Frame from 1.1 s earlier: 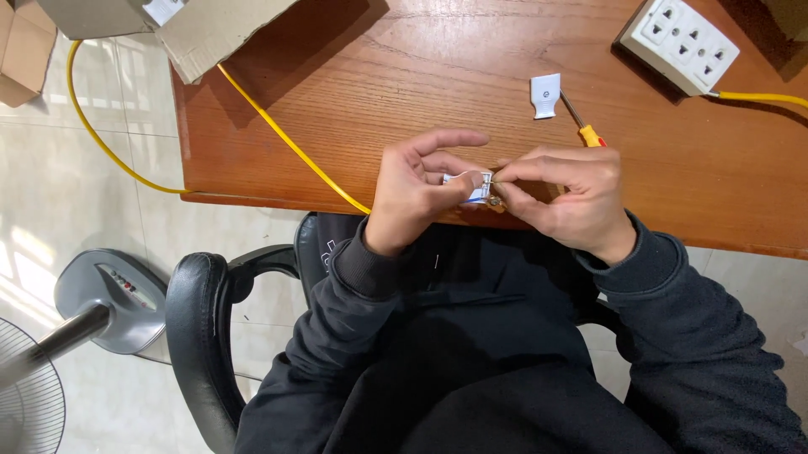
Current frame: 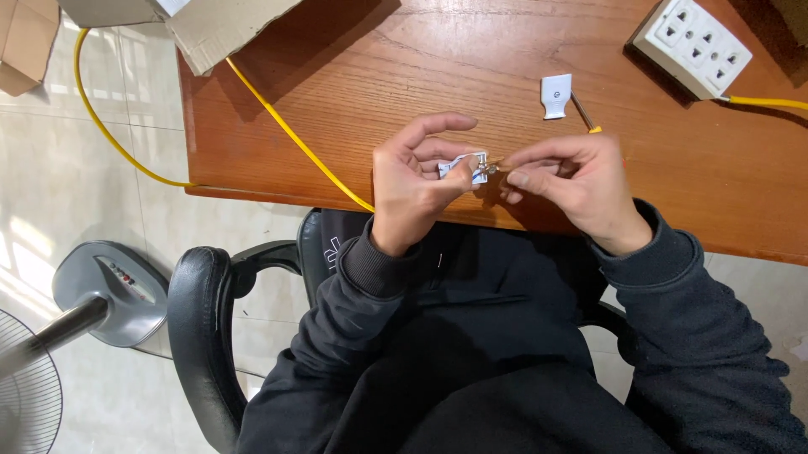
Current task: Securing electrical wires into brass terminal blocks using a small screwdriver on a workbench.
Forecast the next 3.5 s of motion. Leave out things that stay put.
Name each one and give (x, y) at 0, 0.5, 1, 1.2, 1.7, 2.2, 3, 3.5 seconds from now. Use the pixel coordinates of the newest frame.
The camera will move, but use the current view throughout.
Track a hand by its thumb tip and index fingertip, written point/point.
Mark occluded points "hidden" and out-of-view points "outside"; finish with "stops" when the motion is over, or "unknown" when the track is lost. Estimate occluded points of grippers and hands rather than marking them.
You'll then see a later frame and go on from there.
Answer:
white plug body on yellow cable: (467, 169) (468, 167) (467, 169) (470, 173) (469, 178) (468, 174) (455, 151) (463, 145)
brass terminal prong: (491, 168) (488, 175) (480, 203) (475, 196) (483, 186) hidden hidden hidden
white plastic plug cover: (555, 95) (555, 95) (555, 95) (555, 95) (555, 95) (555, 95) (499, 161) (481, 154)
left hand: (475, 160)/(469, 120) (475, 158)/(470, 121) (472, 161)/(472, 124) (476, 167)/(476, 130) (475, 172)/(475, 144) (483, 182)/(483, 159) (467, 153)/(451, 133) (472, 143)/(462, 127)
right hand: (511, 176)/(504, 164) (498, 171)/(495, 174) (505, 182)/(487, 202) (507, 202)/(485, 198) (508, 174)/(500, 190) (510, 168)/(505, 183) (488, 189)/(503, 137) (472, 171)/(486, 147)

